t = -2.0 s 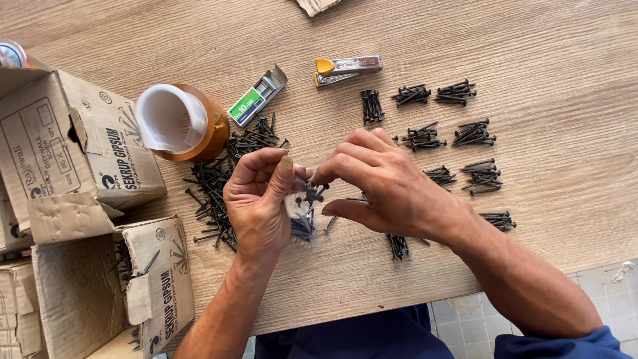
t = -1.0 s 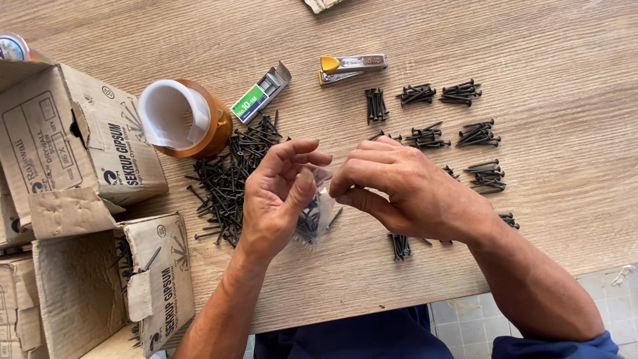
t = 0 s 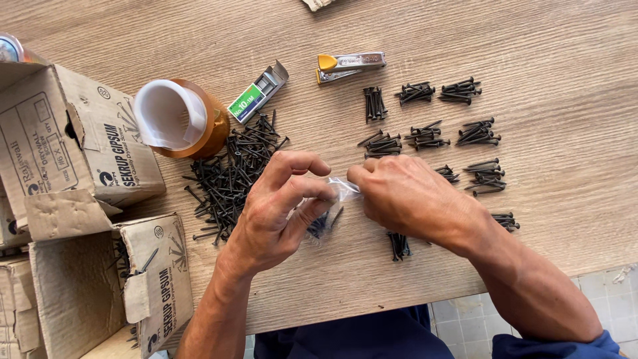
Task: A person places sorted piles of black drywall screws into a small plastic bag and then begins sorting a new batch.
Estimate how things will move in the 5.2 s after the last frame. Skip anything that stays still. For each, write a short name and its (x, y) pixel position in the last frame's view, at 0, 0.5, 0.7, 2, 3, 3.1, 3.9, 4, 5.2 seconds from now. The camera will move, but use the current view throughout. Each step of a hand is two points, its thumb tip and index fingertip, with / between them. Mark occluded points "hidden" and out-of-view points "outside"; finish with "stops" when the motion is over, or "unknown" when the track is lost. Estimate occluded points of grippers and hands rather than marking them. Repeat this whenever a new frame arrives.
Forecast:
small clear plastic bag: (327, 207) (333, 204) (331, 205) (317, 201) (327, 194) (327, 194) (325, 195) (325, 194) (341, 177)
single black screw: (365, 193) (356, 177) (348, 175) hidden hidden hidden hidden hidden hidden
single black screw: (336, 218) (336, 218) (336, 218) (336, 218) (336, 184) (336, 181) hidden hidden hidden
left hand: (328, 200)/(333, 194) (331, 207)/(338, 199) (328, 202)/(332, 197) (312, 190)/(313, 181) (325, 195)/(331, 188) (326, 196)/(332, 189) (326, 195)/(328, 188) (330, 195)/(329, 185) (347, 206)/(337, 162)
right hand: (373, 191)/(373, 191) (356, 167)/(352, 158) (350, 164)/(347, 160) (351, 213)/(348, 206) (360, 181)/(348, 178) (366, 174)/(349, 180) (343, 193)/(343, 185) (344, 188)/(344, 185) (377, 179)/(395, 143)

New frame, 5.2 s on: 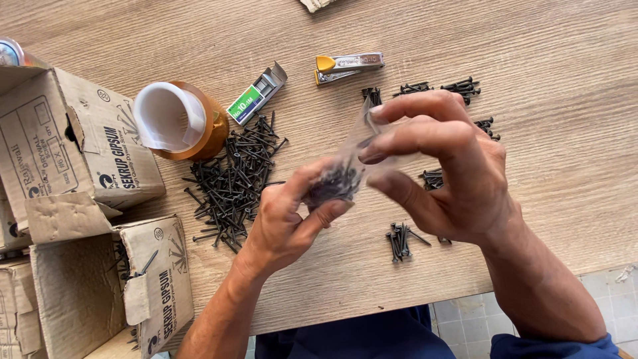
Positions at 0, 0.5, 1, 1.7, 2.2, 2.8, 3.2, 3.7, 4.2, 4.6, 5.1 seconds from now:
small clear plastic bag: (339, 177) (348, 188) (325, 176) (326, 182) (340, 189) (335, 186) (334, 187) (345, 197) (357, 192) (354, 189) (357, 185)
bunch of black screws: (363, 139) (363, 139) hidden hidden (372, 147) (375, 156) (373, 157) (370, 159) (389, 147) (404, 168) (406, 171)
left hand: (345, 206)/(335, 162) (358, 219)/(357, 185) (337, 209)/(323, 158) (329, 189)/(319, 175) (323, 198)/(319, 179) (320, 199)/(313, 176) (322, 195)/(313, 175) (339, 199)/(326, 164) (365, 206)/(349, 177) (364, 211)/(339, 161) (349, 199)/(337, 166)
right hand: (373, 179)/(391, 142) (370, 195)/(369, 161) (354, 168)/(364, 122) (350, 171)/(346, 130) (394, 142)/(385, 145) (395, 146)/(393, 153) (392, 149)/(393, 158) (383, 154)/(386, 160) (385, 156)/(397, 153) (403, 180)/(412, 172) (409, 183)/(424, 177)

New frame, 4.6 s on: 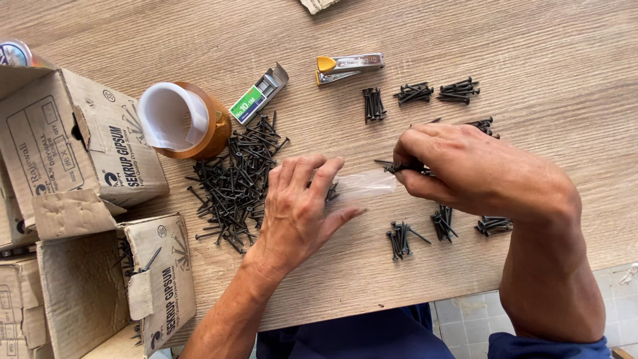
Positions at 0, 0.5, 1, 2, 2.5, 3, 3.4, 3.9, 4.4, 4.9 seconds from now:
small clear plastic bag: (354, 187) (357, 184) (356, 183) (356, 187) (354, 193) (351, 194) (350, 188) (327, 187) (344, 184) (346, 184)
bunch of black screws: (404, 167) (406, 169) (405, 177) (389, 182) (362, 183) (355, 186) hidden hidden hidden hidden
single black screw: (383, 162) (383, 162) (383, 162) (383, 162) hidden hidden hidden (382, 164) (380, 177) hidden
left hand: (364, 209)/(339, 160) (350, 197)/(338, 164) (352, 190)/(336, 160) (356, 205)/(342, 154) (368, 196)/(354, 163) (365, 200)/(351, 170) (348, 188)/(355, 178) (304, 186)/(319, 180) (331, 189)/(340, 178) (331, 189)/(340, 180)
right hand: (402, 179)/(411, 170) (408, 181)/(423, 175) (404, 187)/(421, 182) (389, 186)/(405, 180) (364, 189)/(362, 173) (359, 200)/(353, 173) (384, 186)/(367, 164) (390, 162)/(404, 161) (402, 174)/(393, 164) (360, 200)/(364, 179)

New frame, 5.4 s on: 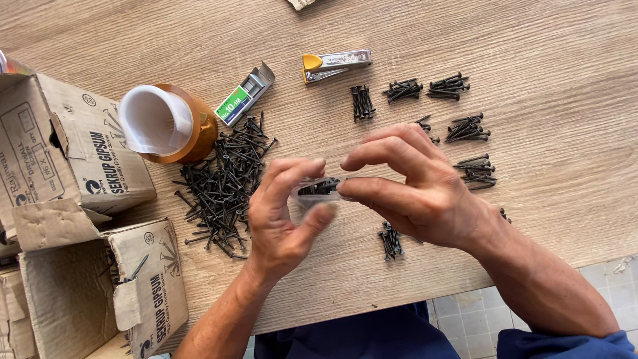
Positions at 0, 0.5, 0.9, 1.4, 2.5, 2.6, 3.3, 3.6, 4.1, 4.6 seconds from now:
small clear plastic bag: (321, 188) (329, 183) (336, 177) (329, 194) (329, 190) (330, 187) (326, 185) stops
bunch of black screws: (362, 103) (362, 103) (362, 103) (362, 103) (362, 103) (362, 103) (362, 103) (349, 110) (351, 120) (344, 131)
left hand: (330, 206)/(320, 163) (336, 193)/(325, 154) (349, 201)/(338, 166) (325, 196)/(330, 166) (343, 189)/(324, 159) (342, 187)/(324, 159) (339, 185)/(318, 159) stops
right hand: (355, 199)/(344, 186) (358, 198)/(350, 185) (365, 180)/(366, 168) (359, 227)/(350, 215) (348, 196)/(349, 184) (349, 202)/(350, 187) (336, 117)/(380, 101) (356, 117)/(362, 107) (360, 129)/(370, 114) (368, 135)/(374, 126)

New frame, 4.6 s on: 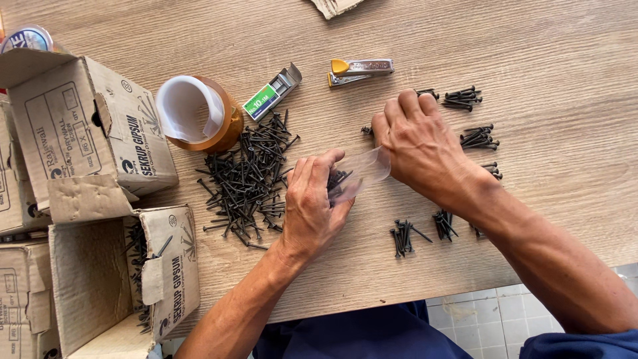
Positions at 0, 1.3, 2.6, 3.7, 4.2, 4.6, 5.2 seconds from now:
small clear plastic bag: (350, 177) (350, 174) (350, 175) (353, 178) (351, 183) (344, 190) (336, 186)
bunch of black screws: (369, 130) (375, 129) (403, 131) (398, 156) (379, 164) (356, 178) hidden
single black screw: hidden hidden hidden (400, 203) (400, 203) (400, 203) (384, 191)
left hand: (359, 183)/(343, 152) (357, 181)/(342, 149) (360, 175)/(343, 152) (362, 176)/(348, 165) (364, 177)/(350, 166) (355, 179)/(340, 169) (357, 177)/(337, 166)
right hand: (386, 137)/(392, 129) (393, 140)/(393, 132) (395, 145)/(402, 133) (406, 166)/(391, 143) (381, 181)/(387, 160) (398, 211)/(412, 211) (405, 195)/(403, 202)

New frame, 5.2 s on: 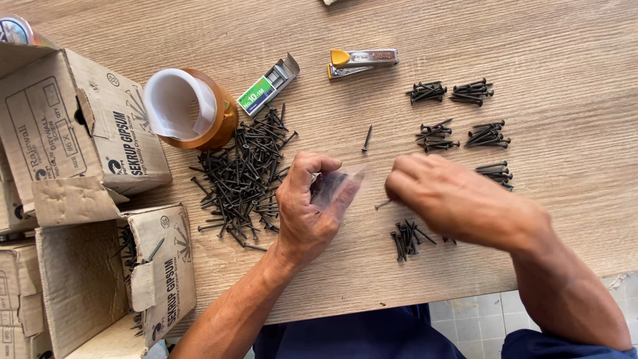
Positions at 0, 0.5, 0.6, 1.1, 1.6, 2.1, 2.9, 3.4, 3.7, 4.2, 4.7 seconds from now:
small clear plastic bag: (334, 189) (335, 190) (338, 189) (340, 191) (338, 191) (330, 194) (332, 205) (345, 202) (335, 205) (347, 192) (347, 184)
single black screw: (367, 139) (367, 139) (367, 139) (365, 145) (355, 189) hidden hidden hidden hidden hidden hidden
left hand: (357, 180)/(335, 168) (352, 187)/(338, 166) (362, 183)/(339, 165) (362, 185)/(338, 167) (361, 187)/(340, 166) (356, 183)/(341, 175) (361, 194)/(343, 187) (373, 195)/(347, 182) (356, 193)/(345, 182) (373, 205)/(342, 155) (354, 189)/(345, 155)
right hand: (408, 196)/(405, 204) (387, 196)/(357, 182) (382, 168)/(378, 156) (387, 135)/(380, 136) (377, 195)/(360, 183) (354, 154)/(349, 136) (352, 129)/(357, 128) (390, 212)/(376, 204) (361, 227)/(345, 205) (361, 206)/(360, 204) (366, 201)/(374, 189)

